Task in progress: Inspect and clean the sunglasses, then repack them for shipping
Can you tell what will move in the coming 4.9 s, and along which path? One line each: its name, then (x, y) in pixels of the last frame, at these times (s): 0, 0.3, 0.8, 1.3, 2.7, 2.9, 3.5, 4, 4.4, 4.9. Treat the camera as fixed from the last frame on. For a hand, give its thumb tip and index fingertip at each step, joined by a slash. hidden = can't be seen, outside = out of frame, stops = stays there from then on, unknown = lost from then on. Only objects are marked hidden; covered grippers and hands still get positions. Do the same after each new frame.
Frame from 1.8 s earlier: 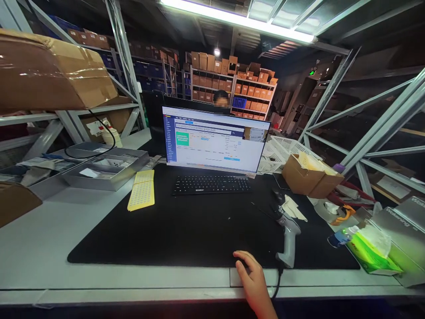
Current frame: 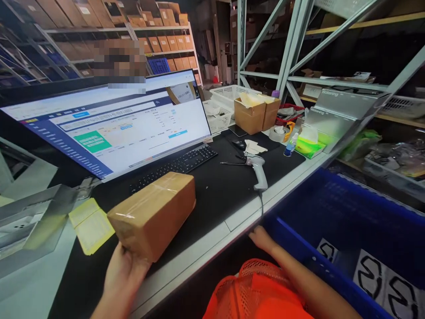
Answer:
small brown cardboard shipping box: (154, 213) (151, 218) (152, 220) (156, 213) (144, 212) (143, 212) (90, 281) (122, 243) (145, 216) (146, 215)
black utility knife: (232, 164) (232, 164) (232, 164) hidden (199, 214) (206, 178) (193, 188) (179, 199) (210, 220) (201, 217)
left hand: (131, 233)/(138, 220) (117, 236)/(127, 222) (140, 235)/(122, 216) (156, 220)/(152, 185) (173, 226)/(165, 202) (174, 227)/(165, 203) outside unknown

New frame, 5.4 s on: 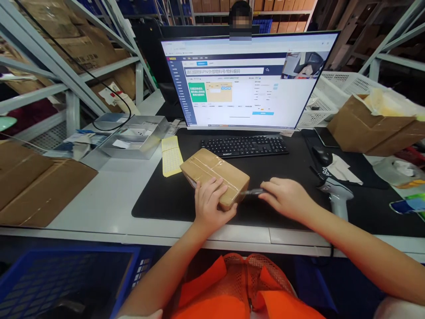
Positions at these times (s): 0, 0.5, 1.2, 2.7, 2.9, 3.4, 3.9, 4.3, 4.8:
small brown cardboard shipping box: (216, 177) (216, 177) (217, 177) (231, 202) (231, 202) (230, 203) (233, 201) (236, 207) (236, 208)
black utility knife: (254, 191) (256, 196) (249, 193) (247, 206) (244, 209) (251, 203) (285, 184) (277, 177) (276, 175)
left hand: (233, 201)/(227, 189) (230, 201)/(227, 189) (228, 202)/(228, 188) (225, 233)/(231, 224) (224, 233)/(231, 223) (225, 234)/(232, 223) (225, 235)/(232, 225) (259, 195)/(260, 174) (259, 190)/(263, 177)
right hand: (261, 192)/(264, 189) (266, 200)/(264, 191) (257, 197)/(255, 188) (257, 212)/(245, 201) (256, 216)/(243, 203) (267, 210)/(253, 199) (307, 191)/(299, 180) (286, 176)/(281, 169) (270, 195)/(260, 186)

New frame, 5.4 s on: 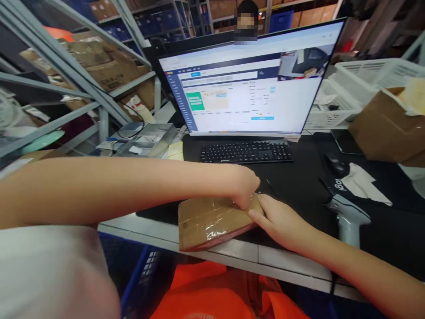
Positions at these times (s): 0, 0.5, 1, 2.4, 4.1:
small brown cardboard shipping box: (218, 222) (220, 223) (218, 214) (198, 232) (222, 212)
white sunglasses product box: hidden hidden (214, 201) (195, 223) hidden
right hand: (248, 210)/(246, 202) (250, 208)/(247, 201) (251, 209)/(247, 193) (218, 227)/(218, 220) (242, 226)/(228, 217)

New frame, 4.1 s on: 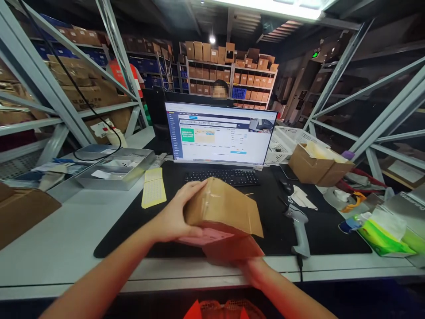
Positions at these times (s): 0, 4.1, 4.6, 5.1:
small brown cardboard shipping box: (224, 217) (88, 216) (79, 217) (69, 219)
purple pouch with white cloth: hidden (279, 197) (274, 203) (269, 208)
left hand: (204, 237)/(207, 183) (90, 249)/(12, 252) unknown
right hand: (238, 231)/(223, 229) (284, 196)/(294, 203) unknown

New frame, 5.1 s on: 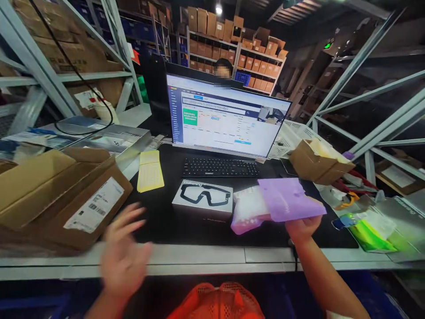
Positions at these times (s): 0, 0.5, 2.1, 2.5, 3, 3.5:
purple pouch with white cloth: (276, 204) (233, 154) (259, 162) (236, 130) (225, 138) (218, 143)
right hand: (288, 206)/(298, 200) (255, 163)/(261, 141) (298, 146)/(269, 142) (244, 165)/(243, 177) (240, 167)/(242, 180) (240, 168)/(240, 178)

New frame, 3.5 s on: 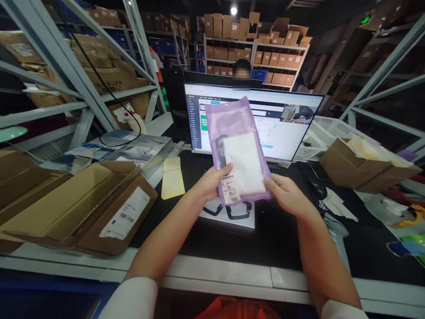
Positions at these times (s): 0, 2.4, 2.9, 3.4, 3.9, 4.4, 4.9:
white sunglasses product box: (229, 214) (229, 214) (229, 214) (229, 214) (229, 214) (257, 203) (254, 199)
purple pouch with white cloth: (238, 152) (297, 276) hidden hidden hidden hidden hidden
left hand: (234, 164)/(236, 165) (269, 249)/(273, 237) unknown
right hand: (264, 182)/(264, 192) (344, 274)/(339, 272) unknown

